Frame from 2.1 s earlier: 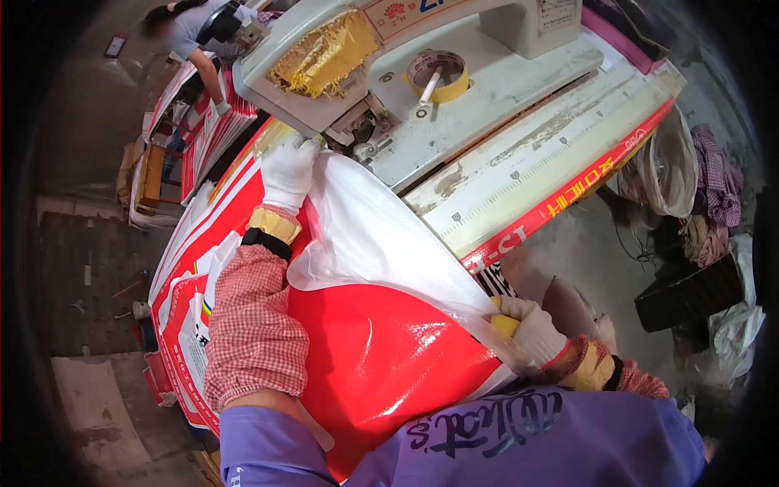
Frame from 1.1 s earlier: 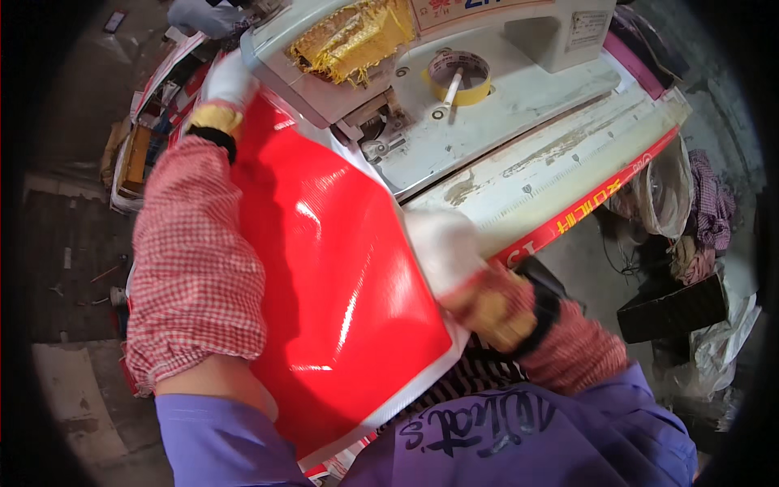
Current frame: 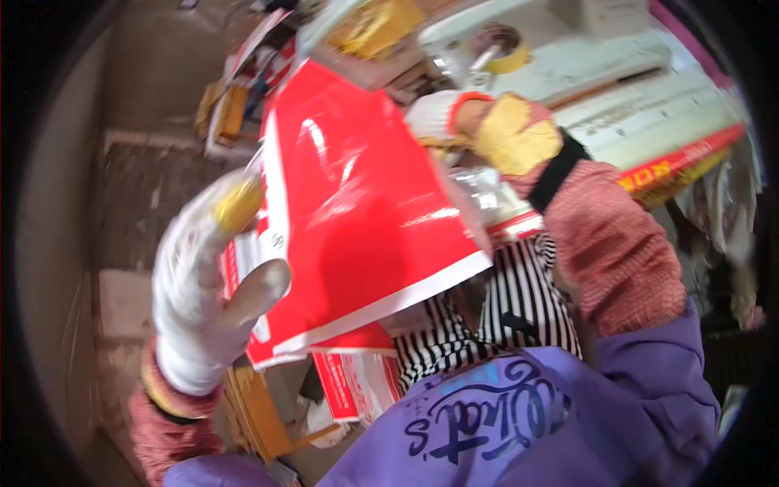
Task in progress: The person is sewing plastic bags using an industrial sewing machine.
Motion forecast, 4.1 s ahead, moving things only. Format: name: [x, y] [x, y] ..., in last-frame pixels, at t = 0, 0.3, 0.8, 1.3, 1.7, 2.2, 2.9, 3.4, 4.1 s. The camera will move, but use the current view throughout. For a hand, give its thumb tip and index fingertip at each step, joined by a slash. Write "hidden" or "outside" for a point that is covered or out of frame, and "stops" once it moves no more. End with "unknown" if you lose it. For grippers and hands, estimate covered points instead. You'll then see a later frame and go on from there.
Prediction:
red and white LUXI plastic bag with clear liner: [335, 219] [320, 230] [330, 214] [331, 198] [325, 143] [307, 196] [311, 217] [301, 179] [297, 212]
left hand: [279, 270]/[252, 193] [322, 369]/[269, 357] [206, 319]/[194, 309] [269, 227]/[262, 209] [364, 203]/[369, 205] [352, 352]/[349, 345] [424, 369]/[419, 361] [411, 288]/[407, 272] [431, 370]/[426, 365]
right hand: [447, 145]/[442, 141] [442, 135]/[435, 127] [424, 134]/[430, 121] [417, 154]/[419, 147] [427, 168]/[427, 148] [412, 165]/[416, 161] [414, 198]/[422, 176] [429, 179]/[437, 171] [410, 163]/[416, 154]

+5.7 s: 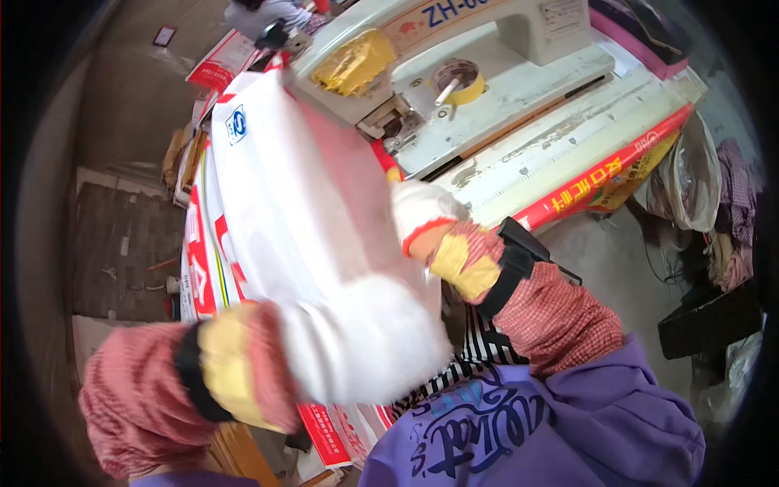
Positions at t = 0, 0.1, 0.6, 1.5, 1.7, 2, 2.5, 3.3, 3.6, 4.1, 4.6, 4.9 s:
red and white LUXI plastic bag with clear liner: [286, 207] [267, 201] [225, 189] [217, 359] [213, 364] [253, 363] [303, 433] [354, 427] [350, 426] [365, 422] [310, 443] [310, 443]
red and white LUXI plastic bag with clear liner: [267, 211] [267, 211] [267, 211] [267, 211] [267, 211] [267, 211] [267, 211] [267, 211] [267, 211] [267, 211] [276, 319] [270, 321]
left hand: [401, 309]/[395, 292] [419, 316]/[414, 311] [351, 138]/[354, 137] [187, 418]/[176, 410] [202, 413]/[189, 408] [304, 426]/[304, 417] outside/[385, 483] [447, 472]/[450, 472] [437, 469]/[439, 470] [380, 473]/[375, 477] [330, 405]/[325, 398] [373, 403]/[374, 400]
right hand: [394, 195]/[400, 196] [397, 193]/[399, 186] [371, 208]/[375, 180] [362, 400]/[357, 400] [365, 263]/[357, 275] [357, 185]/[342, 196] [339, 326]/[328, 312] [390, 330]/[391, 323] [360, 330]/[361, 327] [451, 309]/[468, 272] [390, 326]/[391, 329] [374, 328]/[379, 331]

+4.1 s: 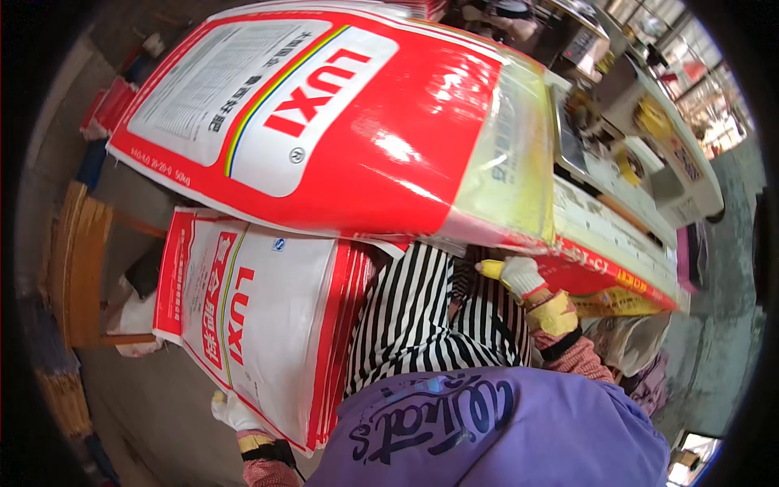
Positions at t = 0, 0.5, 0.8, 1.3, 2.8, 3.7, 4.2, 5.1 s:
red and white LUXI plastic bag with clear liner: [250, 317] [228, 310] stops
red and white LUXI plastic bag with clear liner: [310, 110] [313, 125] [316, 120] [322, 108] [321, 120] [307, 112] [318, 127] [338, 79]
left hand: [231, 387]/[221, 388] [339, 283]/[340, 268] [391, 316]/[383, 311] [454, 209]/[442, 215] outside [413, 176]/[420, 173] [499, 73]/[525, 55] outside
right hand: [474, 274]/[498, 258] [467, 247]/[455, 249] [452, 236]/[444, 241] [463, 200]/[453, 217] [513, 143]/[513, 145] [452, 84]/[453, 89] [433, 69]/[429, 64] [408, 238]/[383, 222]

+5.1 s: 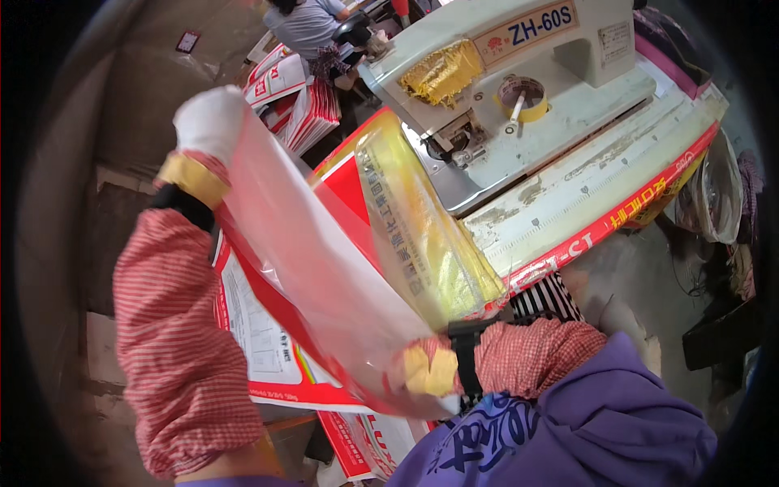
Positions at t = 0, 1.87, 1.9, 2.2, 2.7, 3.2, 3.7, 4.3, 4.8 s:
red and white LUXI plastic bag with clear liner: [310, 274] [344, 292] [354, 289] [417, 297] [425, 289] [424, 285] [416, 282] [413, 258] [423, 293]
left hand: [231, 106]/[228, 109] [254, 74]/[252, 72] [264, 71]/[261, 72] [401, 149]/[400, 147] [414, 144]/[416, 138] [428, 152]/[428, 148] [414, 168]/[421, 158] [379, 110]/[375, 111] [458, 199]/[467, 183]
right hand: [381, 390]/[373, 382] [393, 296]/[395, 277] [390, 297]/[390, 278] [523, 327]/[514, 315] [559, 316]/[553, 296] [560, 324]/[564, 320] [548, 333]/[558, 324] [498, 224]/[506, 219] [471, 201]/[473, 198]

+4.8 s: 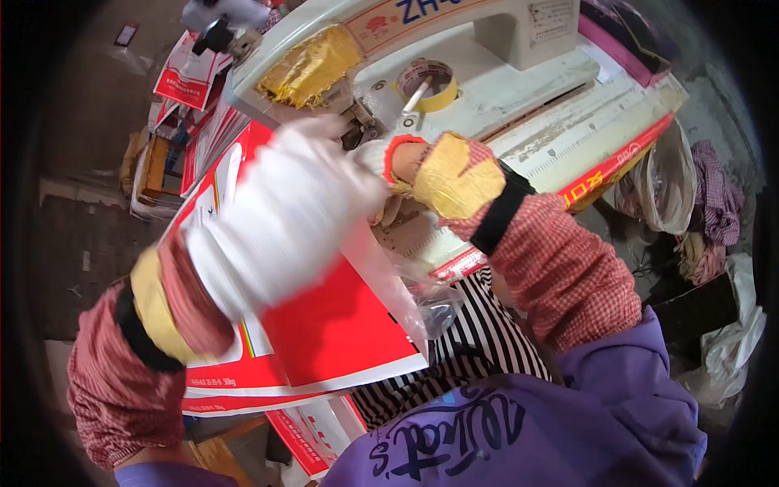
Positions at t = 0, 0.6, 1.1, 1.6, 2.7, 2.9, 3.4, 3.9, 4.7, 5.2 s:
red and white LUXI plastic bag with clear liner: [316, 310] [252, 255] [244, 245] [227, 233] [250, 256] [243, 233] [245, 244] [246, 247] [227, 244] [191, 197]
left hand: [335, 213]/[347, 193] [298, 437]/[264, 408] [382, 416]/[386, 400] [236, 371]/[232, 373] [422, 403]/[411, 394] [360, 364]/[345, 349] [428, 381]/[405, 370] [424, 414]/[411, 396] [370, 396]/[373, 382] [310, 180]/[304, 181]
right hand: [370, 202]/[375, 198] [356, 206]/[362, 201] [382, 271]/[381, 248] [353, 216]/[355, 207] [353, 203]/[355, 201] [347, 212]/[352, 205] [307, 201]/[304, 197] [306, 246]/[296, 240] [372, 240]/[373, 235] [330, 202]/[323, 193]

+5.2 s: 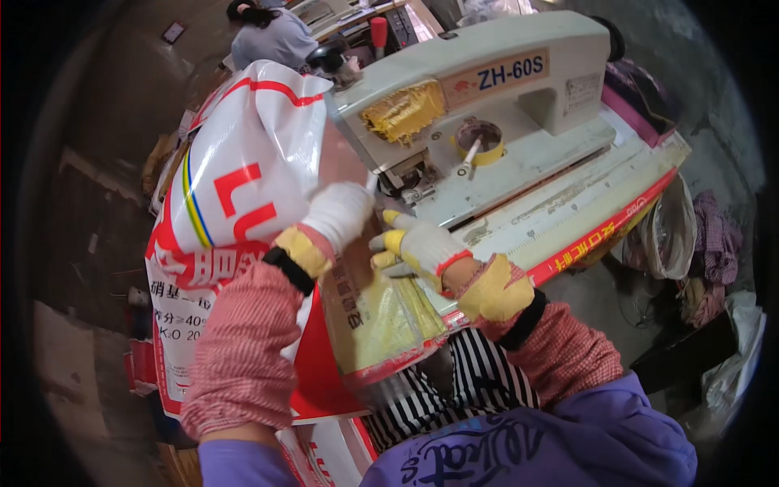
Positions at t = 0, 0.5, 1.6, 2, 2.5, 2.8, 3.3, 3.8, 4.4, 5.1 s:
red and white LUXI plastic bag with clear liner: [250, 201] [227, 293] [213, 319] [215, 423] [257, 461] outside [310, 481] [318, 475] outside outside
red and white LUXI plastic bag with clear liner: [231, 341] [231, 341] [231, 341] [231, 341] [231, 341] [231, 341] [231, 341] [231, 341] [244, 365] [231, 363]
left hand: [366, 209]/[360, 210] [195, 392]/[156, 368] [188, 429]/[178, 418] [266, 462]/[275, 443] outside outside outside outside outside [275, 379]/[286, 380]
right hand: [385, 232]/[376, 224] [346, 226]/[335, 219] [430, 265]/[417, 247] [385, 451]/[367, 443] [325, 331]/[317, 336] [333, 398]/[339, 402] [350, 371]/[350, 368] [414, 348]/[409, 329] [397, 372]/[394, 371] [354, 402]/[372, 390]

